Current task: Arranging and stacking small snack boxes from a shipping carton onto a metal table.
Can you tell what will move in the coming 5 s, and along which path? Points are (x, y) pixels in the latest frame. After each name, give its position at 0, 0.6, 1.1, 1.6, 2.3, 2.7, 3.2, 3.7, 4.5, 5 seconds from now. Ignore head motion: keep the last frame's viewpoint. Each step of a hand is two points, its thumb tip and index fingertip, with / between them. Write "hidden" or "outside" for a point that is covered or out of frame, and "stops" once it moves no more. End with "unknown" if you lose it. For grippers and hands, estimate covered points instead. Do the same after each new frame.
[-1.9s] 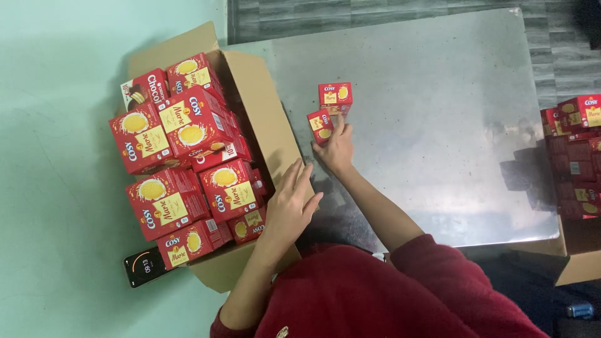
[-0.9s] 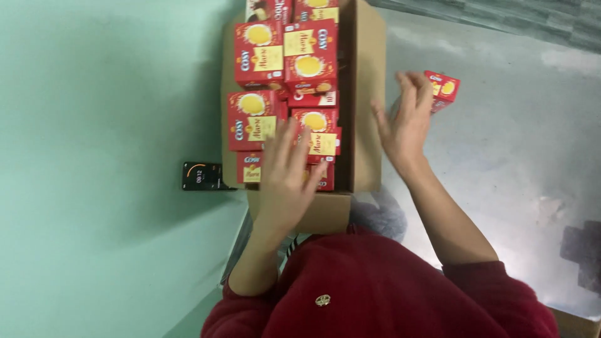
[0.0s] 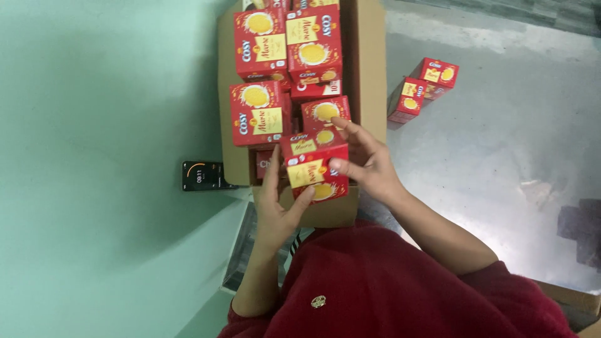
red Cosy Marie biscuit box: (316, 169) (393, 133) (451, 144) (428, 111) (420, 110) (432, 113) stops
red Cosy Marie biscuit box: (326, 114) (326, 114) (326, 114) (326, 114) (326, 114) (332, 127) (329, 123) (369, 150) (488, 90) (468, 84)
left hand: (317, 191)/(277, 147) (391, 159)/(399, 141) (437, 167)/(444, 128) (413, 163)/(412, 128) (360, 138)/(354, 104) (352, 159)/(330, 106) (337, 157)/(302, 95) (372, 176)/(355, 127) (395, 170)/(409, 151) (411, 159)/(431, 136)
right hand: (327, 169)/(334, 120) (392, 171)/(429, 99) (435, 156)/(483, 135) (411, 118)/(460, 97) (405, 122)/(443, 106) (374, 116)/(396, 77) (352, 123)/(357, 93) (393, 132)/(376, 111) (498, 88)/(511, 90) (481, 80)/(492, 85)

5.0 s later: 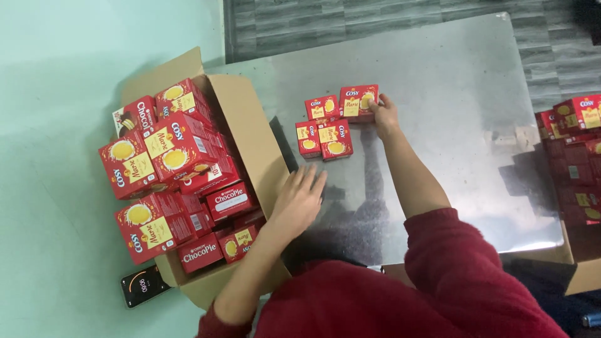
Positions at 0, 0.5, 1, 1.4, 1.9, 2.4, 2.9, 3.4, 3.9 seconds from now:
red Cosy Marie biscuit box: (150, 227) (150, 227) (155, 223) (194, 220) (238, 206) (336, 147) (374, 134) stops
left hand: (318, 199)/(325, 173) (287, 170)/(285, 151) (194, 222)/(118, 219) (219, 233)/(151, 210) (232, 219)/(211, 192) (319, 137)/(317, 119) (377, 168)/(365, 140) (385, 171)/(384, 162) (287, 178)/(273, 151)
right hand: (366, 96)/(381, 94) (355, 102)/(363, 80) (202, 208)/(188, 188) (190, 216)/(200, 187) (243, 196)/(245, 168) (345, 144)/(346, 136) (389, 133)/(392, 132) (380, 133)/(392, 117) (298, 138)/(297, 116)

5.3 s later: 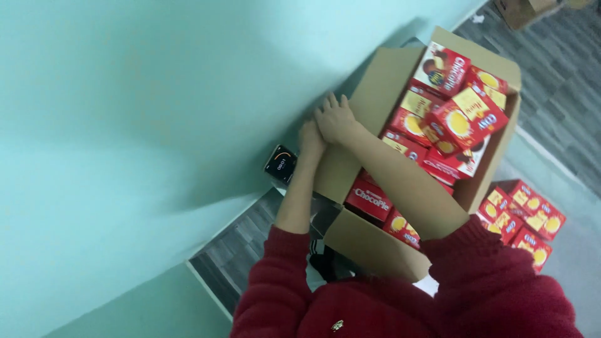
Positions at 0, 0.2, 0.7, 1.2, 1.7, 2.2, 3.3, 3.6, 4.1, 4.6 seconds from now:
red Cosy Marie biscuit box: hidden hidden (317, 124) (377, 130) (509, 211) (592, 280) (458, 256) (465, 257) (478, 258) (478, 258)
left hand: (330, 121)/(326, 122) (330, 118)/(327, 127) (328, 133)/(312, 120) (374, 162)/(366, 131) (461, 221)/(491, 186) (518, 296)/(541, 253) (439, 267)/(442, 250) (457, 276)/(459, 257) (529, 283)/(558, 255) (423, 195)/(424, 162)
right hand: (323, 128)/(316, 109) (322, 128)/(318, 114) (327, 126)/(316, 108) (390, 154)/(386, 107) (486, 228)/(526, 203) (559, 289)/outside (452, 278)/(471, 265) (461, 277)/(469, 266) (514, 247)/(533, 242) (449, 214)/(485, 196)

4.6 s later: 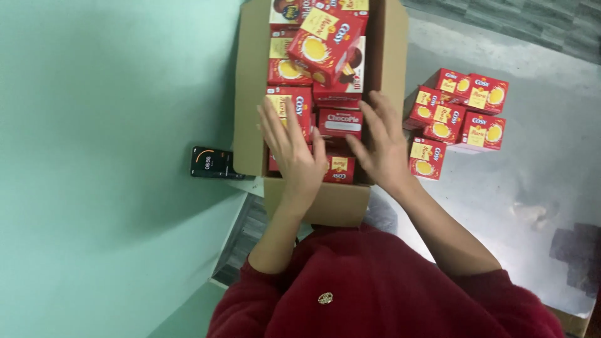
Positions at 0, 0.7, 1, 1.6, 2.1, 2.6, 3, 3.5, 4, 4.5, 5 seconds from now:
red Cosy Marie biscuit box: (291, 109) (294, 118) (308, 132) (346, 137) (401, 144) (507, 161) (463, 174) (454, 164) (466, 166) stops
red Cosy Marie biscuit box: (326, 39) (326, 39) (326, 39) (326, 39) (326, 39) (326, 39) (326, 39) (326, 39) (326, 39) (326, 39) (324, 52)
left hand: (314, 128)/(287, 98) (292, 139)/(269, 123) (313, 155)/(293, 135) (345, 171)/(321, 129) (398, 179)/(374, 133) (458, 190)/(434, 143) (429, 208)/(434, 174) (418, 210)/(436, 186) (437, 202)/(452, 171) (317, 94)/(288, 55) (293, 82)/(270, 57)
right hand: (349, 133)/(361, 101) (297, 137)/(316, 108) (319, 147)/(333, 113) (361, 160)/(380, 110) (405, 168)/(449, 111) (527, 165)/(546, 148) (478, 172)/(486, 169) (454, 173)/(468, 162) (449, 146)/(457, 128) (325, 96)/(368, 18) (324, 88)/(351, 17)

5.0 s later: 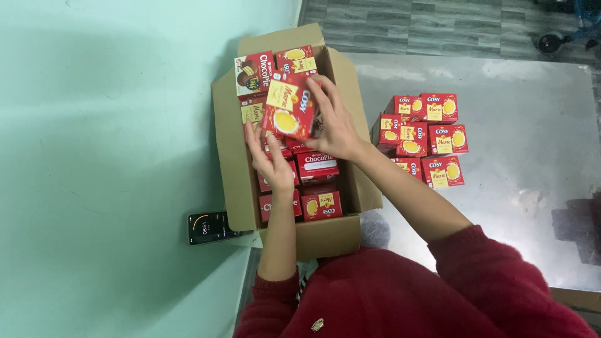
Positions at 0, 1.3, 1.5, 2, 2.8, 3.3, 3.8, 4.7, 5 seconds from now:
red Cosy Marie biscuit box: (290, 109) (385, 119) (421, 116) (481, 113) (467, 105) (471, 112) stops
red and white ChocoPie box: (314, 117) (314, 117) (314, 117) (314, 117) (314, 117) (314, 117) (295, 123) (310, 153) (316, 146)
left hand: (270, 139)/(246, 122) (389, 153)/(351, 129) (429, 167)/(397, 123) (467, 166)/(457, 129) (445, 157)/(451, 138) (376, 132)/(363, 98) (299, 163)/(275, 148) (303, 164)/(265, 145) (310, 163)/(275, 140)
right hand: (299, 137)/(305, 79) (360, 160)/(416, 100) (404, 152)/(452, 97) (485, 135)/(494, 94) (463, 120)/(467, 96) (384, 118)/(387, 90) (299, 156)/(292, 99) (319, 153)/(323, 124) (327, 146)/(330, 123)

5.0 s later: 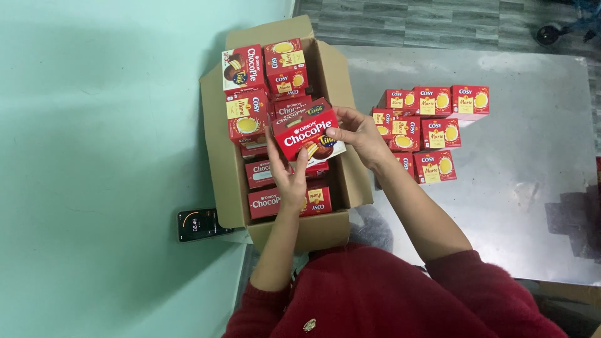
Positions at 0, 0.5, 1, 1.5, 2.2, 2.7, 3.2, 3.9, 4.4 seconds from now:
red and white ChocoPie box: (309, 134) (347, 133) (456, 132) (489, 151) (461, 132) (476, 135) stops
red Cosy Marie biscuit box: (247, 116) (247, 116) (247, 116) (247, 116) (247, 116) (247, 116) (241, 115) (279, 134) (288, 138)
left hand: (303, 152)/(268, 130) (342, 145)/(304, 116) (437, 142)/(424, 111) (450, 173)/(457, 150) (433, 177)/(432, 160) (356, 129)/(345, 113) (247, 131)/(225, 133) (254, 146)/(241, 135) (264, 153)/(257, 135)
right hand: (320, 134)/(323, 111) (356, 131)/(367, 104) (460, 129)/(472, 115) (502, 148)/(518, 149) (452, 142)/(465, 129) (379, 116)/(381, 97) (254, 139)/(261, 115) (292, 164)/(296, 110) (306, 157)/(304, 119)

